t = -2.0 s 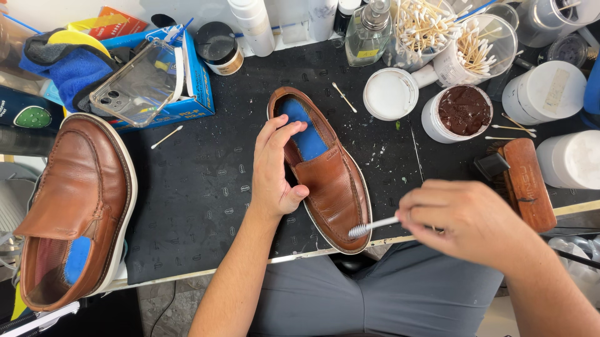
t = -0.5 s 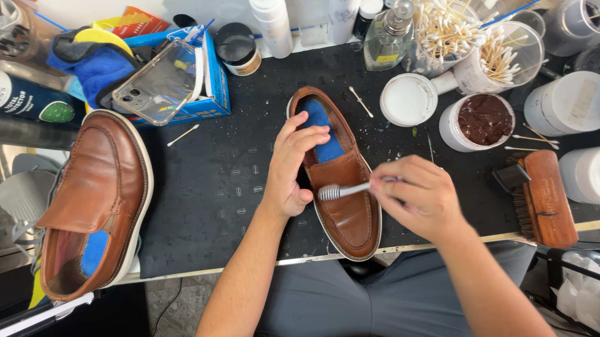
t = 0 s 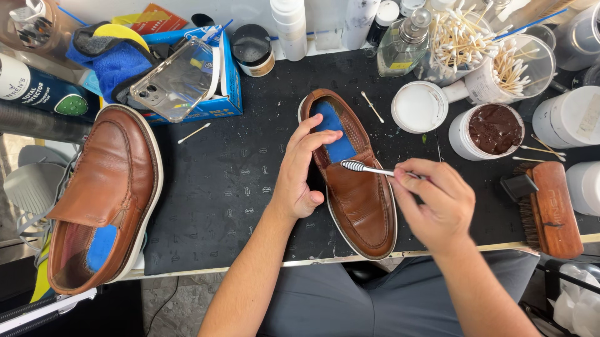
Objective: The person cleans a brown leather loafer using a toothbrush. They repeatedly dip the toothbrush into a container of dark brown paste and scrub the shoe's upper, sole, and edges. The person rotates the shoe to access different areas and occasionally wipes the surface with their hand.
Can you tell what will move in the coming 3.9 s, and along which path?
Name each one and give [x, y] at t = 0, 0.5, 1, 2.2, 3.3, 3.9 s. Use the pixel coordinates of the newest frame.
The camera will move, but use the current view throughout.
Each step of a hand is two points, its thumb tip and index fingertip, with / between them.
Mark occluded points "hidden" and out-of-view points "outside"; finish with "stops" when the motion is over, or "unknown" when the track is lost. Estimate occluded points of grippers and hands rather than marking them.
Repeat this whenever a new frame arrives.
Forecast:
brown leather loafer: [349, 174] [351, 174] [349, 183] [345, 192] [342, 194] [334, 204]
white and pink toothbrush: [386, 172] [521, 149] [541, 149] [415, 203] [382, 179] [377, 222]
left hand: [317, 199]/[334, 137] [324, 197]/[337, 149] [346, 235]/[328, 178] [326, 213]/[330, 178] [312, 215]/[326, 194] [295, 204]/[317, 191]
right hand: [389, 179]/[394, 178] [518, 165]/[527, 162] [546, 158]/[550, 156] [417, 213]/[421, 202] [384, 191]/[391, 186] [382, 223]/[387, 219]

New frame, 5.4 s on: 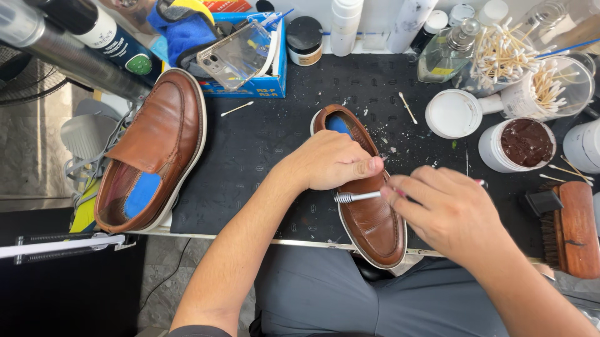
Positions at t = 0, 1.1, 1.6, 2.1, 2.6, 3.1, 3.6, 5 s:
brown leather loafer: [361, 189] [360, 185] [361, 184] [361, 182] [363, 190] [370, 194] [381, 197] [362, 162]
white and pink toothbrush: [382, 194] [423, 220] [405, 177] [408, 202] [448, 244] [472, 229] [547, 192] [438, 190]
left hand: [378, 165]/[358, 178] [271, 111]/[306, 93] [319, 119]/[316, 89] [329, 113]/[304, 74] [321, 135]/[283, 98] [305, 177]/[245, 140] [354, 237]/[355, 157] [358, 185]/[347, 162]
right hand: [398, 206]/[397, 199] [433, 228]/[435, 217] [410, 187]/[415, 178] [420, 210]/[421, 205] [420, 264]/[457, 207] [444, 249]/[477, 209] [545, 207]/[554, 192] [446, 206]/[446, 187]

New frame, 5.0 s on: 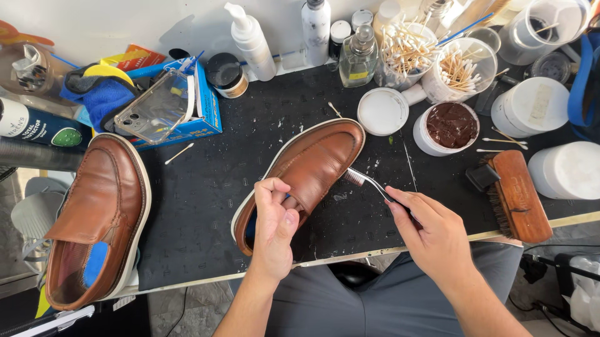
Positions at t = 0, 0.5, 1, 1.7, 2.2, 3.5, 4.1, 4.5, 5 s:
brown leather loafer: [302, 183] [306, 183] [306, 182] [305, 179] [312, 175] [306, 195] [314, 203] [315, 207] [319, 208]
white and pink toothbrush: [382, 192] [379, 189] [372, 197] [358, 195] [346, 210] [360, 217] [371, 207] [366, 215] [373, 212]
left hand: [293, 210]/[286, 185] [295, 211]/[294, 187] [283, 207]/[290, 183] [269, 196]/[286, 179] [248, 164]/[280, 165] [292, 254]/[276, 180] [304, 292]/[286, 195] [308, 301]/[283, 197] [318, 308]/[289, 199]
right hand: [392, 207]/[389, 188] [389, 206]/[386, 190] [379, 211]/[380, 202] [361, 209]/[362, 198] [343, 226]/[345, 218] [362, 230]/[366, 223] [370, 226]/[371, 217] [375, 230]/[373, 221] [375, 226]/[377, 222]

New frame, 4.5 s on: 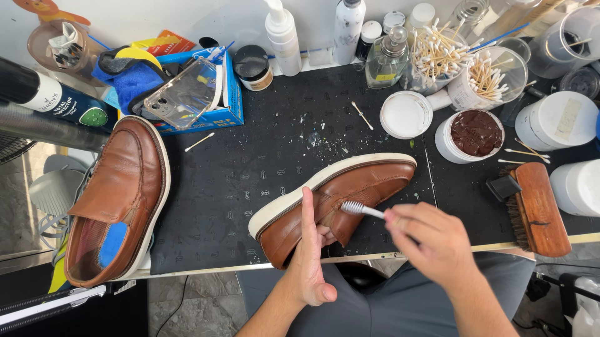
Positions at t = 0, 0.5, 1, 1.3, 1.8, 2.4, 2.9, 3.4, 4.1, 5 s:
brown leather loafer: [330, 203] [333, 205] [334, 204] [336, 203] [344, 195] [339, 198] [331, 195] stops
white and pink toothbrush: [382, 215] [388, 213] [383, 227] [382, 223] [402, 206] [391, 218] [509, 172] [503, 166] [428, 211] [403, 205]
left hand: [324, 294]/[300, 192] [332, 302]/[305, 194] [331, 297]/[305, 194] [321, 292]/[295, 189] [322, 282]/[300, 184] [351, 295]/[309, 204] [347, 280]/[318, 208] [348, 279]/[323, 208] [346, 277]/[314, 201] [346, 279]/[310, 201]
right hand: [389, 231]/[388, 222] [389, 226]/[392, 223] [384, 236]/[388, 233] [386, 230]/[392, 227] [403, 219]/[405, 214] [397, 228]/[402, 222] [510, 188]/[515, 178] [501, 181]/[507, 173] [431, 223]/[437, 210] [397, 221]/[402, 214]

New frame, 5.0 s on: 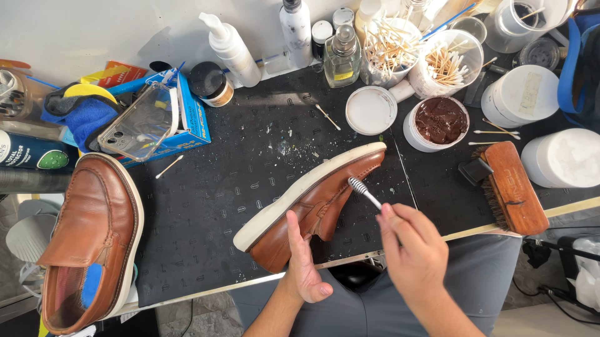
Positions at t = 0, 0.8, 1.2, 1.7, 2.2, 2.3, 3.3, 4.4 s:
white and pink toothbrush: [378, 205] [374, 205] [374, 202] [335, 227] [361, 199] [339, 220] [420, 204] [472, 141]
left hand: [331, 287]/[287, 212] [328, 290]/[278, 212] [330, 292]/[276, 218] [323, 292]/[265, 218] [321, 291]/[263, 219] [321, 291]/[264, 219] [355, 321]/[330, 264] [286, 233]/[285, 201]
right hand: [374, 222]/[377, 214] [374, 218]/[378, 215] [370, 217]/[373, 213] [345, 231]/[349, 230] [361, 212]/[364, 207] [350, 222]/[354, 218] [417, 217]/[423, 204] [481, 154]/[484, 146]

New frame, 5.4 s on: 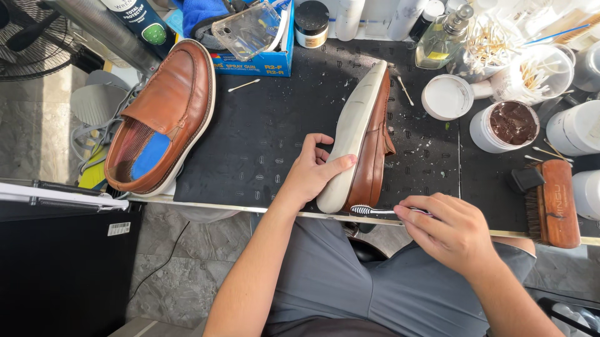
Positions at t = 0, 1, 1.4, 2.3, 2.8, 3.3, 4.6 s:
brown leather loafer: [363, 140] [363, 141] [362, 139] [366, 131] [366, 129] [372, 119] [371, 122]
white and pink toothbrush: [394, 212] [389, 211] [396, 199] [391, 202] [390, 200] [408, 210] [429, 191]
left hand: [354, 160]/[331, 141] [356, 165]/[330, 144] [356, 166]/[329, 145] [360, 150]/[342, 143] [360, 149]/[342, 143] [348, 125]/[367, 132] [337, 127]/[371, 121]
right hand: [404, 217]/[400, 212] [398, 210]/[401, 210] [401, 201]/[407, 204] [404, 206]/[403, 202] [396, 203]/[399, 202] [407, 213]/[416, 209] [431, 193]/[439, 193]

